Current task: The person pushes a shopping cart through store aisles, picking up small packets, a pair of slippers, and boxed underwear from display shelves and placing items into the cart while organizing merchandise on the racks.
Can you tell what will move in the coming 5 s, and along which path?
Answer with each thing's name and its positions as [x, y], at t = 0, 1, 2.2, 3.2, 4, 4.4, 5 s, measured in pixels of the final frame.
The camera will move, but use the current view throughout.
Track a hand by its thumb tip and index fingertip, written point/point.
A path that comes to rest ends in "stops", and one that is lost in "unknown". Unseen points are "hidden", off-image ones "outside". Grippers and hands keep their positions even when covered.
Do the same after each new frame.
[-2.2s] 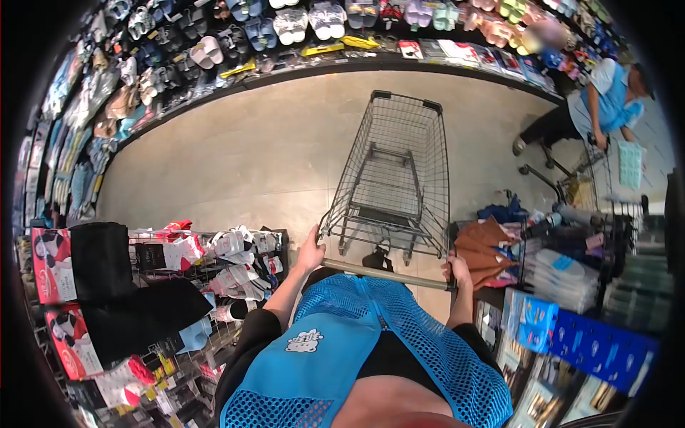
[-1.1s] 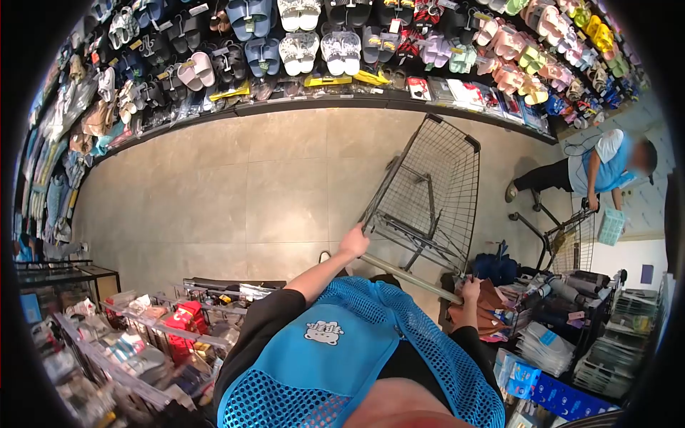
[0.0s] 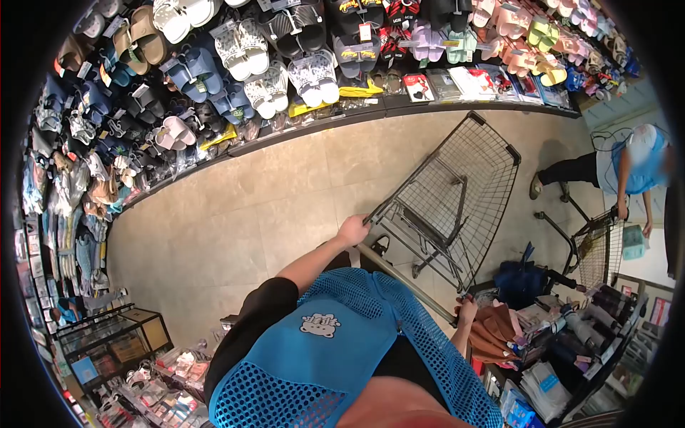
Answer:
metal wire shopping cart: [449, 207] [426, 174] [450, 199] [404, 261] [403, 315] [411, 341] [432, 355]
left hand: [368, 224]/[371, 217] [357, 161]/[362, 159] [373, 158]/[376, 160] [384, 183]/[389, 188] [415, 226]/[418, 227] [430, 271]/[432, 269] [460, 303]/[460, 304]
right hand: [465, 300]/[465, 294] [432, 284]/[431, 280] [391, 292]/[389, 292] [298, 284]/[297, 278] [313, 309]/[312, 305] [323, 333]/[323, 329] [345, 344]/[334, 342]

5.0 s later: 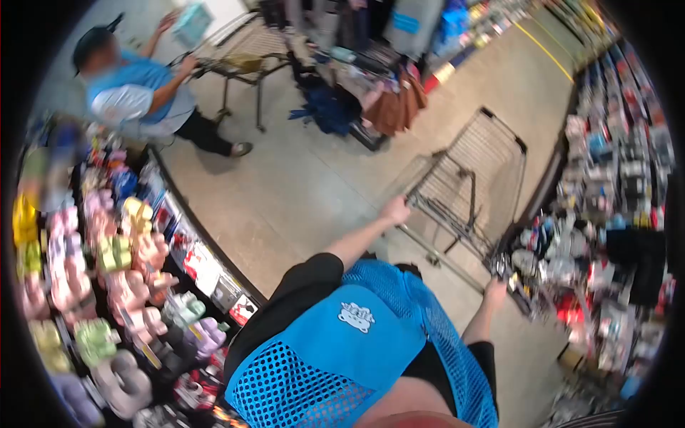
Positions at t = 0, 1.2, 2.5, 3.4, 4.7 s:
metal wire shopping cart: [467, 193] [510, 140] [516, 109] [532, 108] [540, 109]
left hand: [407, 206]/[405, 201] [452, 145]/[445, 143] [418, 42]/[392, 20] [415, 123]/[411, 124] [498, 101]/[494, 97]
right hand: [497, 276]/[500, 282] [529, 219]/[531, 223] [521, 142]/[519, 143] [517, 148]/[525, 146] [549, 173]/[549, 174]

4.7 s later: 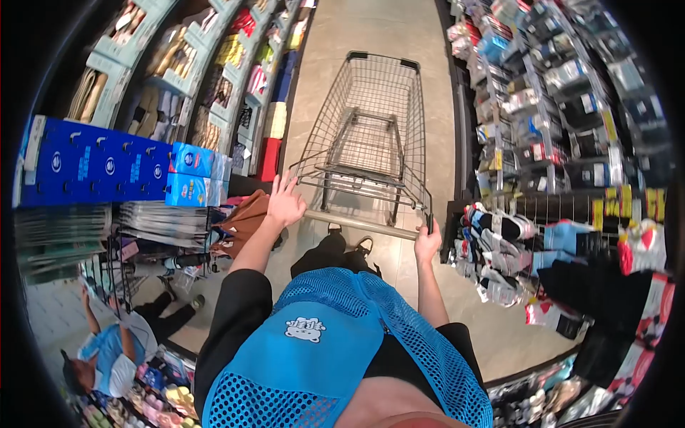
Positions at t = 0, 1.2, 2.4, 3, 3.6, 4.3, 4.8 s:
metal wire shopping cart: [369, 139] [395, 74] [395, 7] outside outside outside outside
left hand: [302, 202]/[299, 193] [336, 114]/[334, 108] [369, 32]/[364, 33] [367, 1]/[364, 2] outside outside outside
right hand: [425, 226]/[430, 218] [439, 147]/[444, 147] [455, 53]/[454, 55] [444, 16]/[444, 21] outside outside outside

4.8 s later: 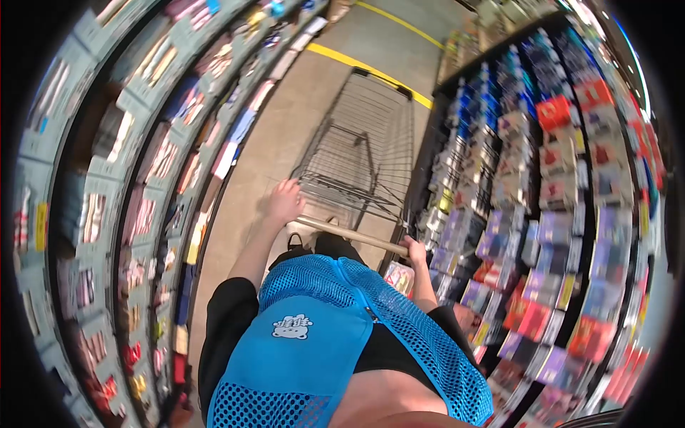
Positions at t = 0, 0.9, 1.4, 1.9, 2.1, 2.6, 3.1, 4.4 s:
metal wire shopping cart: [359, 155] [391, 95] [394, 78] [388, 71] [393, 64] [410, 53] [423, 41] [435, 23]
left hand: [302, 198]/[300, 189] [364, 140]/[350, 133] [377, 113]/[357, 115] [341, 82]/[337, 81] [333, 67]/[337, 55] [346, 49]/[346, 46] [368, 30]/[371, 30] outside
right hand: [407, 237]/[403, 243] [440, 159]/[440, 156] [447, 144]/[453, 143] [425, 147]/[426, 149] [415, 142]/[419, 143] [434, 98]/[439, 106] [446, 82]/[443, 89] [424, 47]/[418, 49]

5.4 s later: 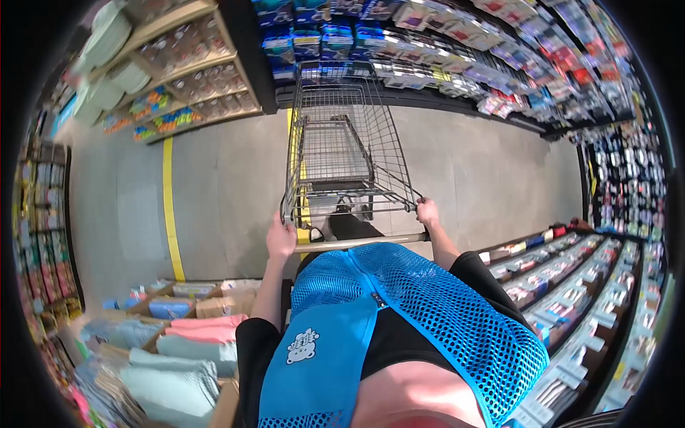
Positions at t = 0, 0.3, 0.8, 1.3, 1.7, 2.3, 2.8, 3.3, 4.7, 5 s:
metal wire shopping cart: [340, 150] [373, 154] [426, 153] [463, 157] [484, 154] [522, 140] [551, 156] [558, 165] [557, 195] [557, 195]
left hand: [288, 225]/[279, 212] [300, 207]/[296, 193] [339, 157]/[335, 152] [392, 136]/[384, 131] [434, 123]/[426, 122] [489, 108]/[486, 107] [532, 123]/[531, 119] [620, 140]/[619, 152] [630, 157]/[631, 161] [633, 150]/[634, 153]
right hand: [422, 203]/[418, 201] [428, 225]/[425, 225] [436, 234]/[430, 238] [456, 230]/[450, 232] [486, 216]/[475, 226] [499, 181]/[505, 188] [532, 185]/[534, 189] [553, 188]/[553, 198] [635, 187]/[638, 186] [639, 171]/[643, 169]

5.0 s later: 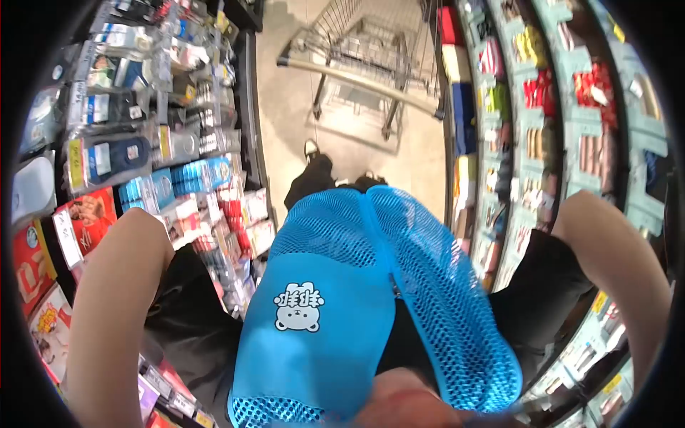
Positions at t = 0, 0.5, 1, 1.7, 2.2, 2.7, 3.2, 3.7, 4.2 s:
metal wire shopping cart: [369, 53] [369, 53] [369, 53] outside outside outside outside outside hidden

